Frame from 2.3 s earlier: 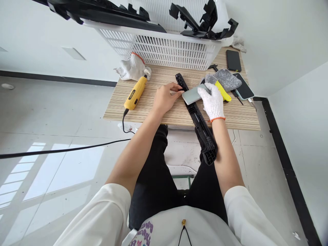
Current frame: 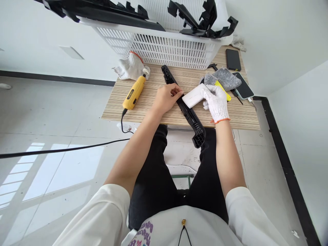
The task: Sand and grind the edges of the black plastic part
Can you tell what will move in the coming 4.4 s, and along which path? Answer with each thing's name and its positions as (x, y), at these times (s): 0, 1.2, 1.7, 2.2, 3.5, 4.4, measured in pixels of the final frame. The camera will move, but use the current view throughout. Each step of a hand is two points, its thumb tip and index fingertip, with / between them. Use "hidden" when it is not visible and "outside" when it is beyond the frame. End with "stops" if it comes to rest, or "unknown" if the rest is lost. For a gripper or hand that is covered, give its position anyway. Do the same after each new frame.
grey and white sanding block: (195, 96) (192, 100) (200, 95) (198, 100) (197, 98) (201, 104)
right hand: (200, 87)/(202, 89) (195, 88)/(199, 91) (205, 89)/(207, 89) (201, 85)/(203, 92) (202, 93)/(204, 88) (205, 101)/(207, 102)

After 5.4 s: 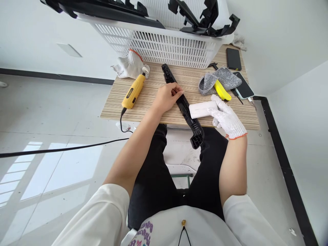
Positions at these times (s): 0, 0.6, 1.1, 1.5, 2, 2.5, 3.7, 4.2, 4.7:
grey and white sanding block: (203, 109) (200, 113) (200, 113) (202, 110) (200, 112) (199, 112) hidden (203, 109) (202, 119)

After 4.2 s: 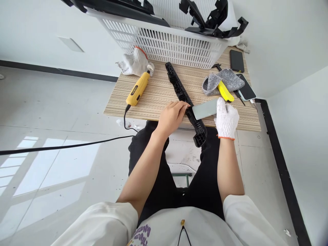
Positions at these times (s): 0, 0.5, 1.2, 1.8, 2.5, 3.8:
grey and white sanding block: (206, 109) (205, 119) (203, 135) (203, 127) (208, 116) (201, 130)

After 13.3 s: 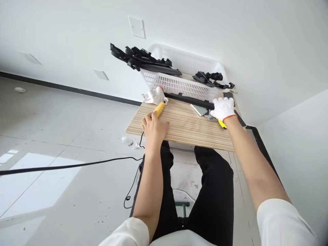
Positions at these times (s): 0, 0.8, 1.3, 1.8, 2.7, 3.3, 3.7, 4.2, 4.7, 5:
yellow rotary tool: (158, 111) (164, 109) (170, 106) (171, 107) (180, 111) (179, 111) (181, 113) (186, 114) (189, 114) (191, 115)
left hand: (168, 121)/(156, 111) (162, 108)/(161, 111) (173, 105)/(173, 104) (167, 100)/(174, 110) (175, 109)/(179, 115) (176, 113)/(179, 113) (178, 113)/(181, 113) (183, 115)/(185, 114) (186, 116)/(188, 114) (189, 116)/(191, 114)
right hand: (213, 110)/(216, 103) (208, 106)/(209, 101) stops

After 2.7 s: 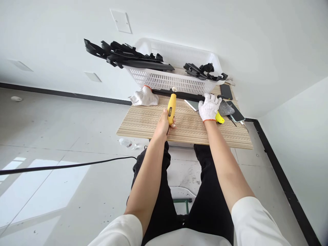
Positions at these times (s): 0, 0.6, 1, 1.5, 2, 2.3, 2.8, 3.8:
yellow rotary tool: (172, 109) (171, 108) (173, 110) (179, 111) (182, 111) (185, 111) (189, 111) (194, 111)
left hand: (167, 106)/(172, 112) (168, 110)/(172, 110) (170, 111)/(174, 110) (175, 112)/(179, 110) (179, 113)/(182, 110) (182, 113)/(185, 111) (187, 113)/(190, 111) (192, 113)/(195, 111)

